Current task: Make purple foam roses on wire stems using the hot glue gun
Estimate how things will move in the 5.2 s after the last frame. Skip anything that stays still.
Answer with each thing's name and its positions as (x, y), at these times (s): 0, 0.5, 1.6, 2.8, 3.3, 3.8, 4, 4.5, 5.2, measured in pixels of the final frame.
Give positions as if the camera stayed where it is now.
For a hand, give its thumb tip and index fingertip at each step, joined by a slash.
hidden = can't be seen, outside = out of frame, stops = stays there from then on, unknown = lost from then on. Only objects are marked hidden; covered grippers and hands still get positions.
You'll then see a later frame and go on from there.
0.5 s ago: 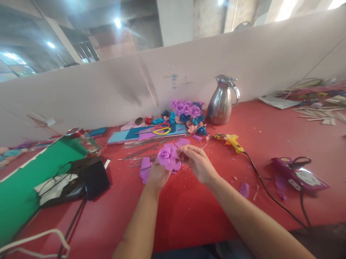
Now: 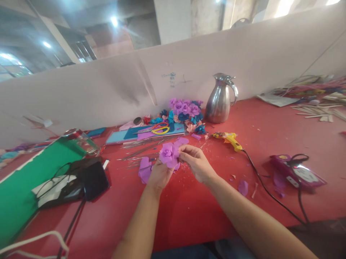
purple foam rose on wire stem: (169, 155) (165, 152) (167, 147) (170, 156) (164, 150) (165, 151) (165, 154) (169, 160) (145, 147)
left hand: (174, 158)/(169, 153) (171, 155)/(168, 157) (170, 154)/(168, 155) (174, 159)/(172, 164) (169, 155)/(169, 157) (169, 158)/(169, 161) (171, 162)/(169, 160) (171, 163)/(171, 163) (153, 151)/(152, 153)
right hand: (178, 153)/(178, 155) (182, 147)/(178, 155) (170, 160)/(169, 159) (176, 158)/(171, 162) (171, 159)/(169, 159) (169, 160)/(171, 162) (169, 161)/(172, 165) (168, 164)/(167, 165) (182, 154)/(180, 153)

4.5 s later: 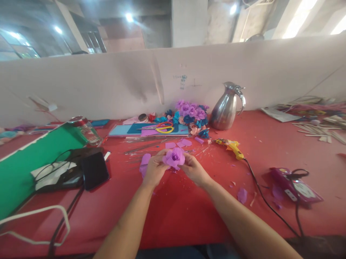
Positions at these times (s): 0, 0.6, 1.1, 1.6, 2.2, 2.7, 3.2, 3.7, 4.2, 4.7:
purple foam rose on wire stem: (174, 158) (152, 142) (163, 143) (161, 144) (166, 146) stops
yellow hot glue gun: (232, 147) (232, 147) (222, 142) (211, 145) (192, 149) (188, 156) stops
left hand: (176, 162)/(176, 161) (159, 147)/(157, 149) (167, 150)/(165, 151) (165, 153)/(163, 152) (167, 152)/(165, 153) (168, 153)/(166, 154) (170, 153)/(167, 155) (168, 152)/(166, 155) stops
right hand: (173, 162)/(172, 163) (186, 154)/(184, 154) (213, 146)/(210, 142) unknown

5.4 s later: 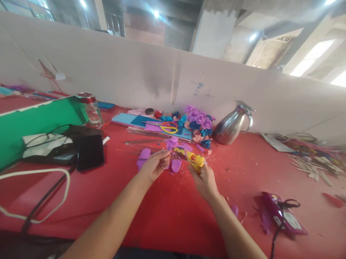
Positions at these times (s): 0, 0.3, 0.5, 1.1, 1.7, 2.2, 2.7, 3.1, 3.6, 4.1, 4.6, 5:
purple foam rose on wire stem: (172, 144) (172, 144) (172, 144) (173, 145) (172, 145) (166, 141) (168, 142) (168, 142) (165, 140) (140, 128) (135, 128) (141, 129)
yellow hot glue gun: (194, 159) (194, 159) (195, 159) (194, 158) (210, 153) (235, 167) (237, 170) stops
left hand: (170, 152)/(168, 153) (170, 153)/(168, 153) (170, 153)/(168, 153) (171, 153)/(169, 153) (172, 153)/(168, 154) (169, 149)/(166, 149) (169, 151)/(166, 150) (170, 151)/(166, 151) (168, 150)/(163, 149) (147, 139)/(142, 140) (144, 138)/(138, 139) (147, 141)/(142, 141)
right hand: (191, 165)/(191, 160) (191, 165)/(191, 159) (191, 165)/(191, 159) (192, 165)/(191, 160) (205, 161)/(205, 159) (230, 164)/(234, 169) (182, 170)/(179, 169) (179, 170)/(178, 169) (180, 168)/(178, 168) (172, 166)/(170, 167) (154, 173)/(154, 173) (152, 172)/(153, 174)

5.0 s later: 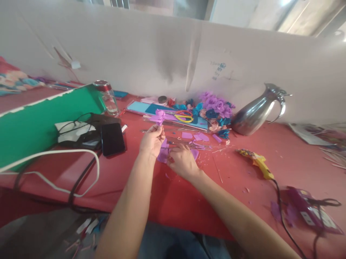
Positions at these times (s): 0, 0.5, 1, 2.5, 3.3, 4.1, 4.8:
purple foam rose on wire stem: (158, 117) (165, 126) (151, 127) (164, 132) (161, 129) (175, 136) (197, 126)
purple foam petal: (201, 137) (201, 137) (201, 137) (201, 137) (198, 136) (188, 142) (208, 137)
left hand: (165, 129)/(160, 129) (171, 131)/(164, 126) (157, 134)/(154, 134) (168, 140)/(163, 141) (165, 137)/(161, 135) (179, 143)/(175, 142) (201, 138)/(194, 136)
right hand: (170, 160)/(170, 162) (167, 161)/(166, 161) (174, 152)/(173, 153) (185, 150)/(183, 151) (192, 136)/(190, 138) (191, 145)/(191, 143) (212, 135)/(209, 136)

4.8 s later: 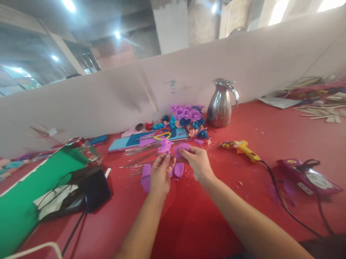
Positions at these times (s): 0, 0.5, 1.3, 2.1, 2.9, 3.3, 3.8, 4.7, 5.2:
purple foam rose on wire stem: (164, 146) (171, 150) (170, 151) (168, 153) (168, 152) (166, 150) (169, 151) (167, 152) (163, 150)
purple foam petal: (182, 150) (179, 153) (179, 153) (175, 153) (175, 154) (172, 152) (176, 153) (175, 154) (169, 152)
left hand: (171, 156)/(167, 156) (171, 157)/(171, 156) (166, 162)/(166, 158) (167, 162)/(168, 160) (170, 161)/(170, 161) (169, 159)/(168, 157) (170, 161)/(170, 160) (169, 160)/(169, 160) (167, 159)/(163, 158)
right hand: (178, 149)/(178, 151) (177, 150)/(177, 154) (179, 157)/(179, 157) (170, 158)/(169, 158) (167, 159)/(170, 164) (169, 158)/(169, 158) (172, 158)/(172, 162) (169, 160)/(170, 162) (175, 152)/(173, 159)

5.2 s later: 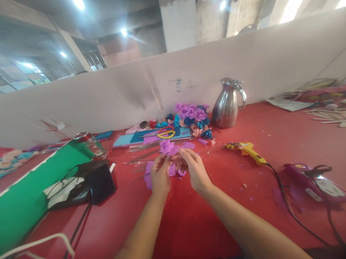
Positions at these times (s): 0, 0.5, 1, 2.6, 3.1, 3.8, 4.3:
purple foam rose on wire stem: (168, 148) (172, 149) (171, 149) (173, 149) (178, 151) stops
yellow hot glue gun: (247, 150) (247, 150) (247, 150) (244, 145) (220, 162) (208, 163) (207, 164)
left hand: (171, 157)/(168, 156) (173, 157)/(170, 155) (172, 157)/(169, 155) (171, 156)/(170, 156) (174, 158)/(175, 157) (175, 161)/(177, 158) (176, 160)/(178, 158)
right hand: (181, 150)/(178, 157) (179, 153)/(181, 158) (178, 156)/(181, 159) (245, 153)/(248, 155) (215, 171)/(214, 166) (205, 173)/(210, 167) (203, 175)/(208, 168)

